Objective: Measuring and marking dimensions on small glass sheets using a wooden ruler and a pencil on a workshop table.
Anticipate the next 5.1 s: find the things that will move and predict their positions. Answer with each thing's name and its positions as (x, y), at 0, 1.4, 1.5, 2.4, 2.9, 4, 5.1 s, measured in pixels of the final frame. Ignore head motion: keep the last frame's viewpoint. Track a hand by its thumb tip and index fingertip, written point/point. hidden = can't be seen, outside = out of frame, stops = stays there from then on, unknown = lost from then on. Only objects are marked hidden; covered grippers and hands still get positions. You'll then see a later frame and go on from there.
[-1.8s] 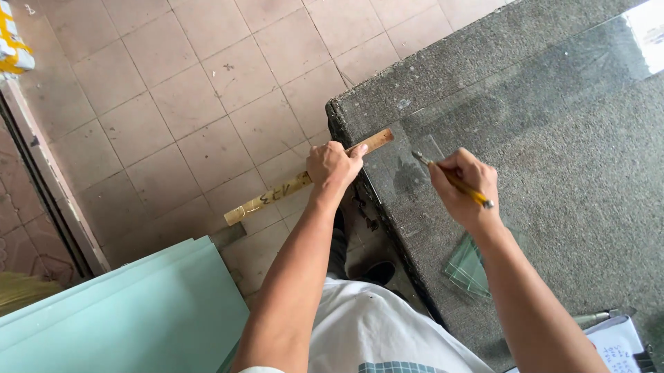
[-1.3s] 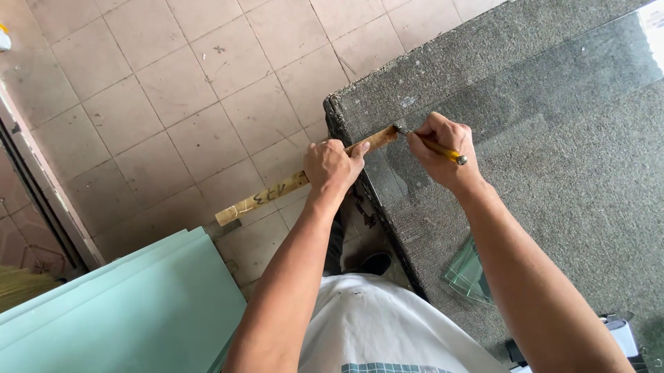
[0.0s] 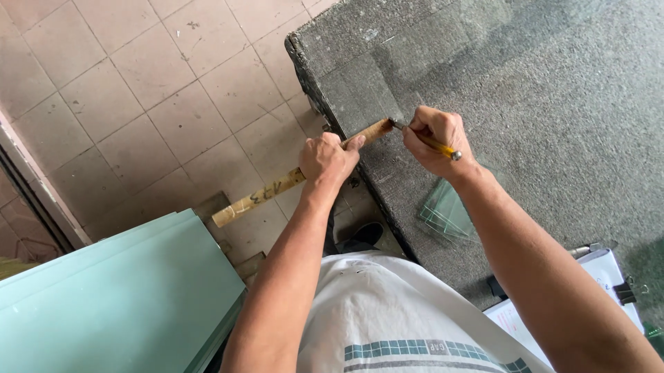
wooden ruler: (303, 173) (344, 161) (342, 160) (388, 187) (359, 146) (303, 157) (258, 150)
yellow pencil-style glass cutter: (426, 140) (479, 286) (484, 288) (533, 307) (536, 312) (539, 66) (503, 94)
long clear glass strip: (482, 36) (482, 36) (482, 36) (482, 36) (482, 36) (539, 41) (486, 42)
left hand: (359, 139)/(342, 158) (344, 110)/(338, 123) (343, 101)/(337, 126) (410, 186)/(411, 190) (392, 140)/(360, 148) (329, 143)/(328, 142) (263, 142)/(261, 167)
right hand: (410, 134)/(415, 135) (469, 275)/(485, 291) unknown

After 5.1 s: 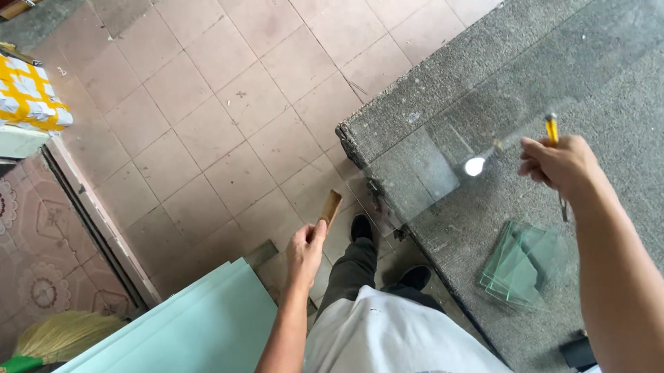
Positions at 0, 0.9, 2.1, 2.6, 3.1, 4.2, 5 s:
wooden ruler: (320, 228) (314, 195) (310, 190) (320, 203) (344, 244) (519, 264) (305, 208)
yellow pencil-style glass cutter: (557, 166) (492, 204) (420, 145) (433, 160) (461, 216) (659, 372) (453, 192)
long clear glass strip: (529, 109) (519, 89) stops
left hand: (324, 222)/(323, 242) (360, 157)/(346, 173) (358, 155)/(343, 167) (366, 169)/(351, 179) (401, 208)/(377, 221) (544, 274)/(520, 257) (352, 171)/(335, 185)
right hand: (519, 140)/(520, 159) (479, 191)/(474, 196) (407, 139)/(411, 143) (418, 155)/(426, 158) (442, 207)/(451, 210) (617, 335)/(623, 346) (428, 186)/(435, 185)

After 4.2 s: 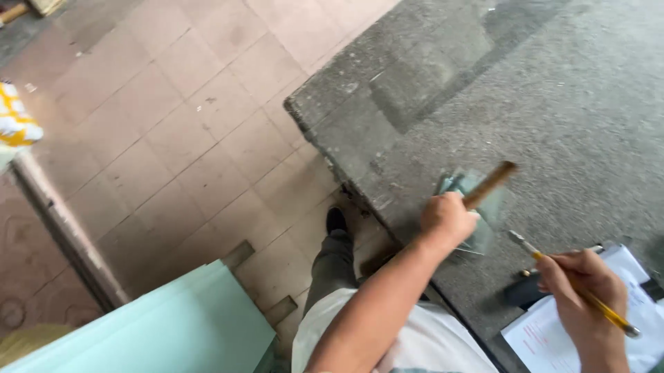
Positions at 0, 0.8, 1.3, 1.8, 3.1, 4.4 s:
wooden ruler: (456, 212) (260, 181) (264, 177) (265, 176) (281, 183) hidden
yellow pencil-style glass cutter: (574, 284) (383, 142) (355, 122) (356, 120) (428, 223) (442, 101)
long clear glass strip: (456, 62) (456, 62) (456, 62) (456, 62) (456, 62) (426, 77)
left hand: (477, 216)/(458, 207) (302, 142)/(289, 159) (306, 140)/(292, 155) (306, 139)/(293, 154) (293, 176)/(297, 182) unknown
right hand: (539, 258)/(545, 267) (362, 140)/(368, 138) (339, 119)/(344, 119) (342, 119)/(347, 119) (418, 226)/(411, 235) (420, 85)/(423, 86)

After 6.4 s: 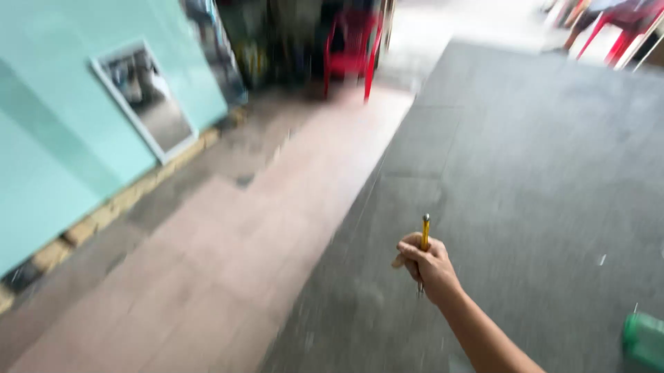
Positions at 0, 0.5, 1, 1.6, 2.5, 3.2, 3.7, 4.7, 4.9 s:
yellow pencil-style glass cutter: (423, 254) (452, 111) (411, 252) (440, 283) (403, 292) (338, 364) (333, 368) (334, 365) (337, 365)
long clear glass strip: (399, 238) (400, 243) (401, 246) (402, 278) (380, 279) stops
right hand: (398, 243)/(399, 248) (441, 117)/(446, 119) (405, 255)/(394, 254) (432, 286)/(424, 273) (383, 289)/(380, 300) (319, 372)/(323, 371) (316, 370)/outside (320, 368)/(324, 367) (325, 369)/(328, 367)

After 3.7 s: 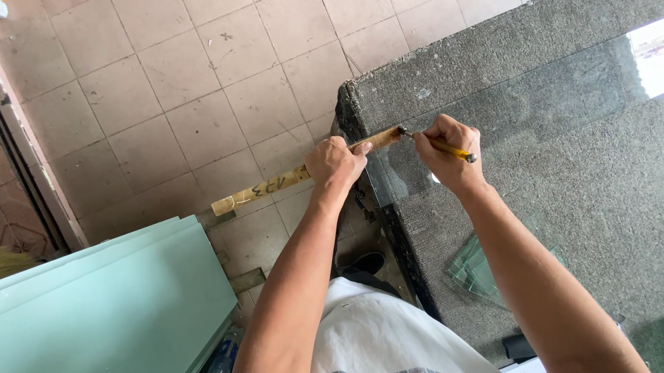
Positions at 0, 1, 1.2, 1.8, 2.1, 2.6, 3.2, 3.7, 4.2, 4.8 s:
wooden ruler: (306, 171) (307, 172) (308, 175) (328, 218) (349, 249) (316, 200) (387, 225) (453, 228) (307, 162) (308, 159)
yellow pencil-style glass cutter: (439, 145) (434, 144) (435, 146) (456, 200) (457, 218) (479, 323) outside outside (473, 183) (438, 137)
left hand: (365, 146)/(345, 155) (365, 145)/(345, 154) (365, 146)/(345, 154) (385, 186)/(366, 198) (410, 225)/(370, 224) (339, 171)/(335, 187) (403, 235)/(399, 233) (503, 209)/(463, 225) (371, 138)/(349, 146) (371, 138)/(350, 144)
right hand: (420, 134)/(426, 142) (419, 135)/(423, 137) (421, 139)/(425, 141) (437, 192)/(444, 195) (444, 212)/(449, 211) (453, 301)/(470, 315) (505, 354)/(510, 369) (539, 346)/(539, 352) (449, 171)/(456, 173) (421, 125)/(428, 131)

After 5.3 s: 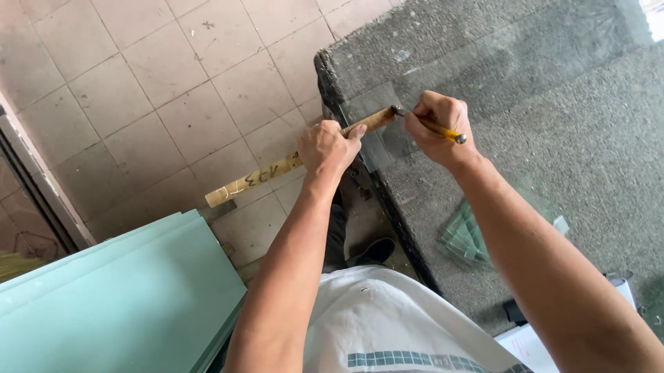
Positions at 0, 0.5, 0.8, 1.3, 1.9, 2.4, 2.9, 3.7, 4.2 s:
wooden ruler: (300, 157) (346, 197) (331, 179) (442, 235) (341, 200) (187, 307) (176, 257) (298, 201) (295, 149)
yellow pencil-style glass cutter: (431, 125) (453, 197) (506, 340) outside (446, 346) (327, 148) (296, 164) (467, 230) (437, 107)
left hand: (362, 129)/(343, 139) (384, 175)/(351, 181) (351, 143)/(346, 152) (476, 216)/(468, 225) (356, 188)/(337, 199) (183, 273)/(187, 291) (200, 238)/(191, 245) (344, 155)/(333, 167) (353, 116)/(333, 127)
right hand: (412, 118)/(419, 119) (435, 188)/(443, 188) (476, 314)/(484, 327) outside (434, 340)/(428, 333) (323, 144)/(325, 133) (291, 163)/(300, 141) (451, 221)/(449, 217) (413, 98)/(417, 104)

